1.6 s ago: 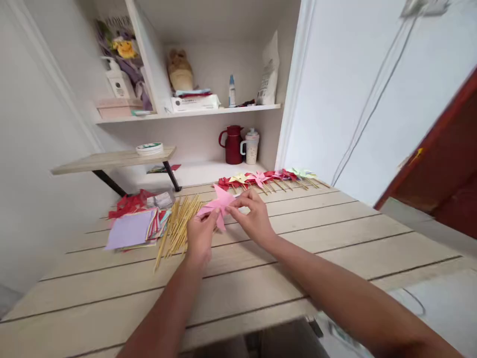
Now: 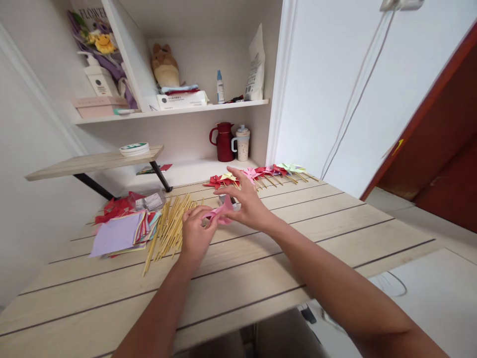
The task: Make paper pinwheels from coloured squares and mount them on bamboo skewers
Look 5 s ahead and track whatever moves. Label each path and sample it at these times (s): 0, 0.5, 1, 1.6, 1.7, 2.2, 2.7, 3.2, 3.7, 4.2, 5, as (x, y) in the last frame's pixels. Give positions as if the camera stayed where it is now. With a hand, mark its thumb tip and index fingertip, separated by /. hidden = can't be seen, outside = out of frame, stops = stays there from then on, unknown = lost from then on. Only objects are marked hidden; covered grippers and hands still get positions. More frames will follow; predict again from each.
pink paper pinwheel: (221, 211) (220, 215) (223, 198) (217, 207) (217, 207) (217, 207) (217, 208) (195, 207) (201, 207) (205, 204) (206, 204)
left hand: (217, 215)/(218, 218) (218, 214)/(221, 216) (212, 205)/(215, 202) (217, 210)/(215, 205) (217, 210)/(216, 205) (216, 210)/(215, 206) (217, 210)/(215, 209) (198, 205)/(195, 206) (201, 207)/(200, 208) (207, 209)/(206, 209) (210, 207)/(207, 206)
right hand: (218, 215)/(215, 196) (223, 212)/(222, 215) (223, 197)/(229, 200) (216, 209)/(220, 208) (218, 208)/(221, 208) (217, 210)/(221, 211) (215, 211)/(224, 214) (216, 217)/(212, 201) (211, 217)/(210, 219) (210, 211)/(214, 215) (215, 208)/(217, 213)

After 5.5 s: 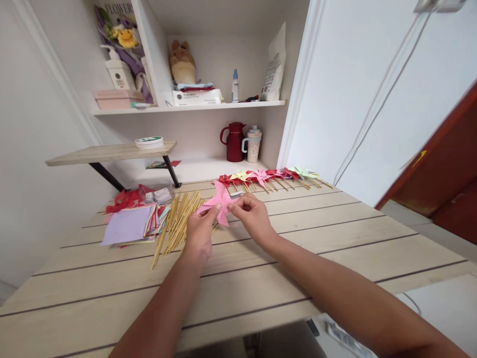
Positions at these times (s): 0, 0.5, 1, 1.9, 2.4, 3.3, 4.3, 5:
pink paper pinwheel: (221, 202) (221, 202) (219, 202) (226, 207) (228, 208) (232, 203) (230, 202) (212, 204)
left hand: (224, 205)/(219, 203) (224, 205)/(219, 203) (221, 204)/(216, 202) (226, 210)/(223, 208) (228, 210)/(225, 209) (231, 209)/(228, 209) (229, 208)/(226, 212) (214, 207)/(208, 208)
right hand: (229, 206)/(235, 214) (228, 206)/(233, 214) (228, 204)/(231, 209) (230, 212)/(229, 208) (229, 212)/(234, 214) (230, 208)/(240, 211) (227, 209)/(236, 212) (250, 184)/(244, 190)

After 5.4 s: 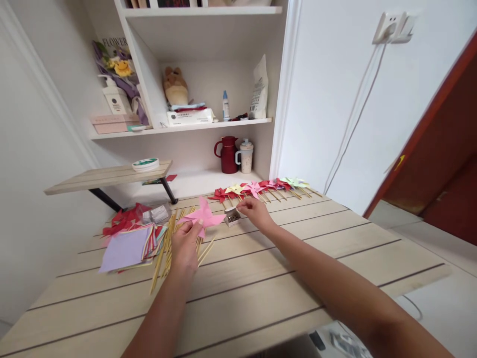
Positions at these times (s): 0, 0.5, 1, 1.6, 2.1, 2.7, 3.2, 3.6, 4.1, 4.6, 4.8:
pink paper pinwheel: (203, 217) (211, 221) (203, 218) (213, 220) (211, 222) stops
left hand: (206, 220)/(202, 219) (212, 222)/(210, 225) (204, 220)/(203, 223) (213, 224)/(212, 225) (212, 226)/(209, 230) (212, 227)/(209, 229) stops
right hand: (239, 208)/(238, 210) (236, 215)/(235, 216) (237, 218)/(234, 220) (239, 241)/(238, 244) (241, 237)/(236, 240) (242, 243)/(240, 238) (242, 243)/(241, 239) (243, 242)/(242, 241) (241, 228)/(243, 229) (243, 241)/(240, 238) (243, 240)/(240, 239)

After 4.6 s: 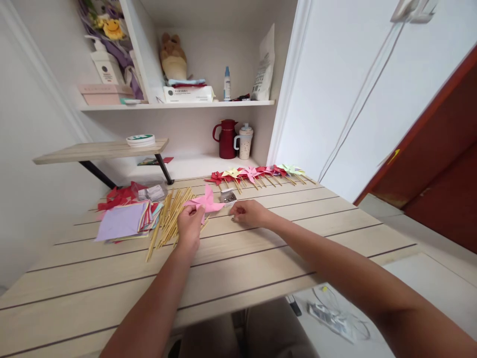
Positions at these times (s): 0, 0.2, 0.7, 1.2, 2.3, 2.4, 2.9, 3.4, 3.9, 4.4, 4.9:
right hand: (236, 220)/(232, 217) (235, 219)/(232, 218) (234, 221)/(232, 220) (235, 221)/(234, 220) (234, 217)/(232, 213) (233, 216)/(232, 216) (236, 229)/(236, 230) (234, 220)/(234, 218) (238, 211)/(233, 211) stops

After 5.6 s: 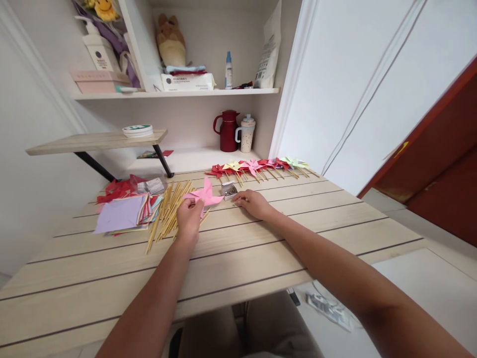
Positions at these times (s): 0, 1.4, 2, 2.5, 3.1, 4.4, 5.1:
right hand: (238, 202)/(233, 202) (238, 208)/(233, 210) (237, 209)/(232, 209) (234, 208)/(231, 211) (238, 207)/(232, 210) (241, 209)/(239, 212) (250, 208)/(248, 208)

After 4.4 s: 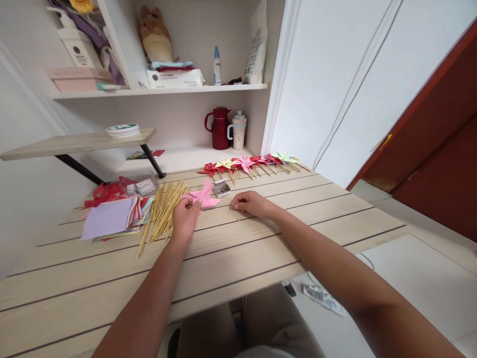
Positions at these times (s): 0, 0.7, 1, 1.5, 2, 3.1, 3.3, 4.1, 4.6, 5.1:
small metal thumbtack: hidden (240, 222) (240, 222) (239, 220) (239, 222) (233, 225) (232, 225) (229, 225) (227, 226) hidden
right hand: (234, 207)/(232, 210) (242, 206)/(240, 205) (245, 219)/(241, 216) (242, 221)/(239, 219) (239, 221)/(240, 222) (234, 225)/(234, 225) (234, 224)/(234, 225) (231, 224)/(230, 225) stops

